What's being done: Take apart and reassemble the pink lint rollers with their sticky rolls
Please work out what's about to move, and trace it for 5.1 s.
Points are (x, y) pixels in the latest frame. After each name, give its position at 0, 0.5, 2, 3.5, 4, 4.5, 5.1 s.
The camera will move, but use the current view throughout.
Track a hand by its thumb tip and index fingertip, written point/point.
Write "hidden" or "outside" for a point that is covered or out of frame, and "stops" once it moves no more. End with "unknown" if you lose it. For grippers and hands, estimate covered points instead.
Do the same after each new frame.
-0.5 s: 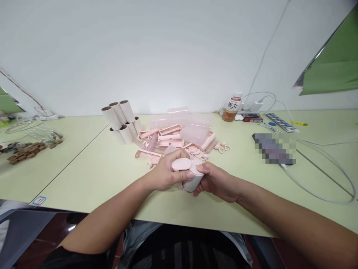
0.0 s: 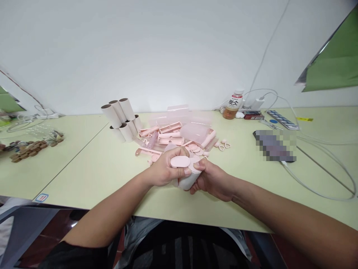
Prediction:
white sticky roll: (189, 180) (191, 181) (196, 157) (226, 164) stops
pink roller frame: (180, 167) (183, 166) (191, 166) (228, 172) (224, 171) stops
translucent pink handle: (153, 140) (153, 140) (153, 140) (152, 139) (148, 134) (194, 157) (209, 145)
left hand: (194, 173)/(183, 165) (194, 172)/(183, 164) (192, 166)/(185, 140) (156, 140)/(149, 146) (142, 135)/(138, 142) (185, 157)/(182, 161) (175, 175)/(171, 170)
right hand: (191, 165)/(183, 172) (188, 164)/(181, 173) (199, 154)/(191, 155) (223, 157)/(223, 156) (219, 141)/(216, 139) (198, 162)/(192, 155) (206, 150)/(205, 146)

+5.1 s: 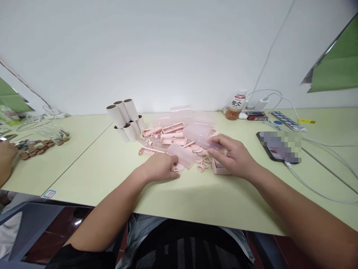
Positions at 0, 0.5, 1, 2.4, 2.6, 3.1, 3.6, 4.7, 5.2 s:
white sticky roll: (226, 163) (226, 163) (226, 163) (226, 163) (226, 163) (226, 163) (226, 163) (225, 163) (236, 142)
pink roller frame: (222, 170) (222, 170) (222, 170) (222, 170) (222, 170) (222, 170) (222, 170) (225, 171) (225, 143)
translucent pink handle: (211, 145) (226, 140) (222, 147) (224, 153) (223, 156) (222, 156) (220, 160) (188, 138) (201, 151)
pink hanging loop cap: (177, 170) (178, 179) (188, 173) (201, 170) (198, 166) (194, 160) (194, 163) hidden hidden
left hand: (177, 174)/(174, 169) (175, 178)/(178, 184) (182, 167)/(179, 165) (211, 178)/(203, 173) (210, 174)/(200, 167) (206, 167)/(200, 164) (205, 172)/(193, 166) (188, 149)/(189, 147) (197, 160)/(197, 156)
right hand: (209, 150)/(208, 146) (217, 147)/(226, 145) (215, 140)/(215, 148) (220, 149)/(219, 152) (217, 155)/(218, 155) (215, 159)/(211, 155) (211, 161)/(203, 157) (228, 172)/(216, 153) (227, 138)/(223, 137)

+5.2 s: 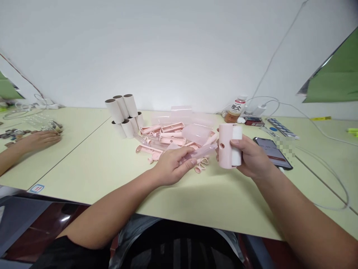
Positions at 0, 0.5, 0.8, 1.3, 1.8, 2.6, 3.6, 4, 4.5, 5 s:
white sticky roll: (237, 146) (235, 148) (233, 148) (230, 151) (227, 153) (231, 132) (212, 127) (190, 150) (188, 153) (178, 143)
pink roller frame: (225, 146) (223, 148) (221, 148) (218, 150) (215, 153) (220, 141) (215, 137) (197, 155) (197, 156) (189, 142)
translucent pink handle: (200, 152) (201, 155) (199, 154) (199, 158) (199, 161) (203, 150) (218, 145) (206, 161) (204, 167) (198, 170)
translucent pink roller cover: hidden hidden hidden hidden hidden hidden (179, 142) (174, 149) (187, 152) (177, 143)
left hand: (196, 161)/(196, 157) (196, 165)/(196, 153) (196, 162)/(194, 152) (197, 161)/(192, 172) (198, 163)/(193, 174) (200, 155)/(199, 164) (180, 149)/(175, 133) (176, 139)/(182, 141) (197, 163)/(194, 149) (187, 140)/(180, 134)
right hand: (227, 141)/(222, 140) (225, 143)/(221, 140) (223, 144)/(221, 139) (219, 150)/(217, 139) (215, 153)/(213, 139) (266, 133)/(221, 129) (210, 149)/(210, 145) (200, 169)/(200, 168) (196, 174)/(199, 176) (201, 147)/(203, 135)

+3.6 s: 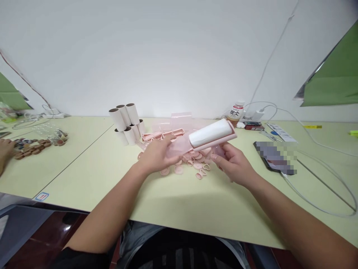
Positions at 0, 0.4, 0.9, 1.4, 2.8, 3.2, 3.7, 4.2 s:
white sticky roll: (211, 133) (191, 156) (189, 159) (179, 149) (163, 146) (164, 147) (167, 149) (170, 152)
pink roller frame: (214, 143) (198, 160) (197, 162) (188, 148) (171, 139) (173, 141) (175, 142) (178, 145)
translucent pink handle: (218, 151) (207, 167) (205, 172) (195, 176) (187, 126) stops
pink hanging loop cap: hidden hidden hidden (196, 194) (206, 132) (206, 131) (204, 124) (198, 123)
translucent pink roller cover: (180, 148) (175, 156) (187, 158) (178, 149) (162, 146) (163, 148) (166, 150) (169, 154)
left hand: (181, 155)/(176, 139) (177, 145)/(183, 148) (197, 169)/(195, 155) (187, 146)/(181, 141) (167, 139)/(170, 140) (170, 142)/(168, 139) (172, 144)/(170, 141) (176, 148)/(175, 143)
right hand: (210, 155)/(210, 150) (201, 175)/(202, 174) (198, 180)/(201, 182) (201, 153)/(203, 141) (219, 145)/(220, 157) (216, 142)/(228, 156) (213, 153)/(206, 146) (211, 160)/(199, 147)

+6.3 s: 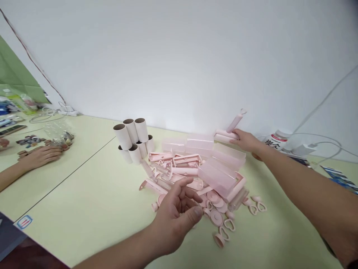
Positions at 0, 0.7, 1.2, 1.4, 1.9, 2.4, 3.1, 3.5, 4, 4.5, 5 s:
pink hanging loop cap: (243, 112) (235, 115) stops
white sticky roll: (123, 137) (123, 137) (123, 137) (122, 139) (169, 169) (234, 208) (239, 214) (229, 221) (224, 231) (233, 246) (242, 239)
round pink end cap: hidden (190, 220) (190, 220) (190, 220) (190, 220) (191, 225) (192, 232) (199, 211) (211, 223) (223, 223) (243, 216)
left hand: (203, 208)/(193, 180) (196, 196)/(192, 185) (167, 170)/(168, 166) (134, 130)/(119, 117) (171, 171)/(155, 133) (194, 212)/(191, 204) (190, 234)/(187, 228) (203, 212)/(201, 209) (213, 226)/(205, 211) (202, 233)/(211, 209) (173, 225)/(173, 220)
right hand: (229, 138)/(229, 133) (234, 135)/(238, 126) (213, 135)/(210, 129) (221, 144)/(217, 137) (229, 206)/(224, 178) (227, 223)/(226, 200) (231, 233)/(228, 207) (226, 243)/(219, 212) (220, 253)/(211, 219) (225, 248)/(218, 205) (238, 238)/(236, 207)

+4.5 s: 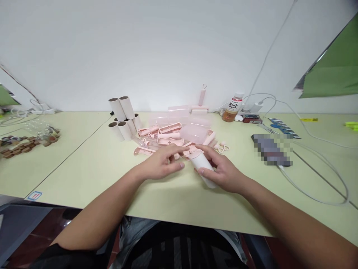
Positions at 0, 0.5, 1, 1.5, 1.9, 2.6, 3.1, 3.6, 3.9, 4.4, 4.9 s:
white sticky roll: (205, 169) (209, 163) (209, 163) (209, 152) (203, 153) (194, 154) (209, 159) (213, 154) (216, 149) (208, 158) (206, 165)
round pink end cap: (195, 153) (206, 145) (208, 144) (227, 148) (222, 153) (211, 165) (220, 168) (227, 160) (238, 150) (227, 150) hidden
round pink end cap: hidden hidden hidden (177, 157) (182, 150) (178, 145) hidden hidden hidden hidden hidden
pink roller frame: (171, 141) (171, 141) (171, 141) (171, 141) (171, 141) (171, 141) (171, 141) (175, 140) (179, 125) (192, 141) (198, 156)
left hand: (182, 163)/(188, 151) (164, 173)/(164, 172) (161, 174)/(164, 176) (180, 165)/(171, 164) (188, 157)/(178, 151) (185, 150)/(182, 145) (170, 140)/(172, 140) (167, 145)/(168, 144) (181, 129)/(177, 132) (198, 137)/(197, 147) (208, 148)/(203, 153)
right hand: (199, 169)/(193, 147) (205, 159)/(205, 145) (204, 159)/(206, 146) (209, 152)/(215, 142) (205, 152)/(210, 148) (214, 160)/(199, 143) (218, 166)/(200, 145) (225, 155)/(207, 142) (240, 137)/(205, 142) (223, 138)/(189, 153) (212, 145)/(192, 153)

